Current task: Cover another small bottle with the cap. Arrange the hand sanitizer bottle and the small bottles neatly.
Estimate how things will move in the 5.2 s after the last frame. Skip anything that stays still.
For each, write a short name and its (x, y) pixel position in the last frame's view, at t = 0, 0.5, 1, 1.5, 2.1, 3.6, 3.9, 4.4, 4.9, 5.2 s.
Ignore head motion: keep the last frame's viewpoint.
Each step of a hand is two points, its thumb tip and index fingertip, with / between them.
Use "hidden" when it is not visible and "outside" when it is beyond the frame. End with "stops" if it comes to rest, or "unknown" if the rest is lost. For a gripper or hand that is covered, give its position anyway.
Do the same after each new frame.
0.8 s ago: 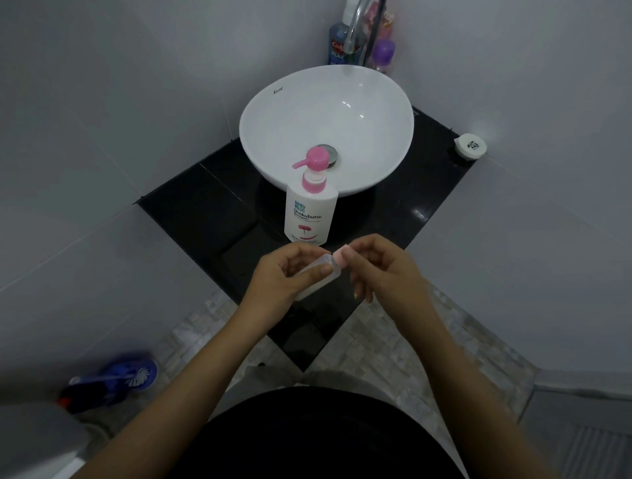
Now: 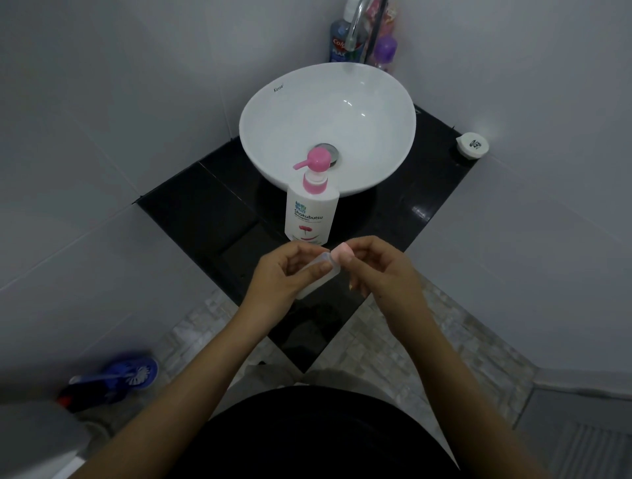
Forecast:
white pump bottle with pink pump: (311, 207) (311, 207) (311, 207) (311, 207) (311, 207) (309, 206) (311, 206) (270, 209) (146, 169) (134, 159)
small clear bottle with pink cap: (320, 273) (325, 277) (322, 279) (318, 285) stops
left hand: (329, 263)/(330, 252) (329, 276)/(333, 254) (324, 277)/(330, 255) (323, 286)/(325, 262) (291, 283)/(291, 260) (295, 210)/(293, 181) (295, 208)/(296, 182) (255, 210)/(249, 180) (132, 171)/(108, 145) (120, 163)/(97, 144)
right hand: (341, 252)/(339, 250) (342, 249)/(339, 245) (334, 255)/(334, 251) (328, 260)/(326, 258) (312, 284)/(314, 274) (325, 217)/(330, 191) (325, 212)/(324, 185) (286, 202)/(273, 176) (162, 154)/(142, 134) (146, 145)/(127, 130)

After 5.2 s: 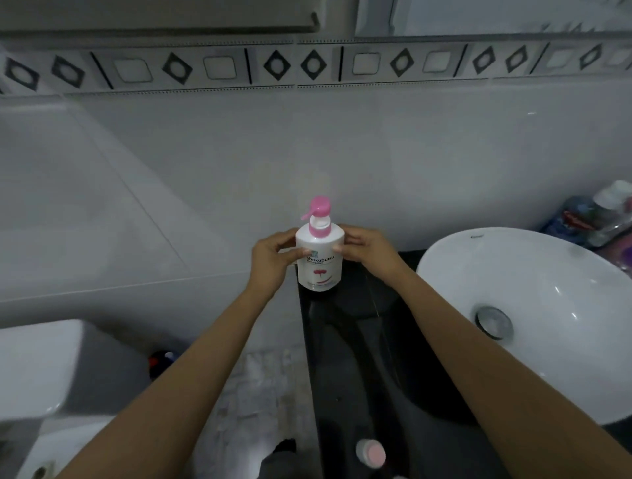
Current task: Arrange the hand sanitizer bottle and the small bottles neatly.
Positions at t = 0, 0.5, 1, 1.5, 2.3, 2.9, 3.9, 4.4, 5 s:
small clear bottle with pink cap: outside outside outside outside outside outside (346, 287) (341, 282) (337, 281)
small clear bottle with pink cap: (370, 453) (370, 453) (370, 453) (370, 453) (370, 453) (372, 454) (317, 287) stops
left hand: (309, 252)/(303, 229) (307, 244)/(301, 225) (312, 241)/(304, 223) (313, 249)/(300, 232) outside/(392, 441) (373, 475)/(386, 452) (323, 295)/(315, 283) (322, 290)/(313, 278) (323, 288)/(316, 275)
right hand: (335, 248)/(329, 228) (332, 241)/(326, 221) (337, 239)/(333, 219) (348, 239)/(352, 220) outside outside/(413, 475) (344, 295)/(347, 281) (339, 289)/(341, 276) (338, 289)/(337, 274)

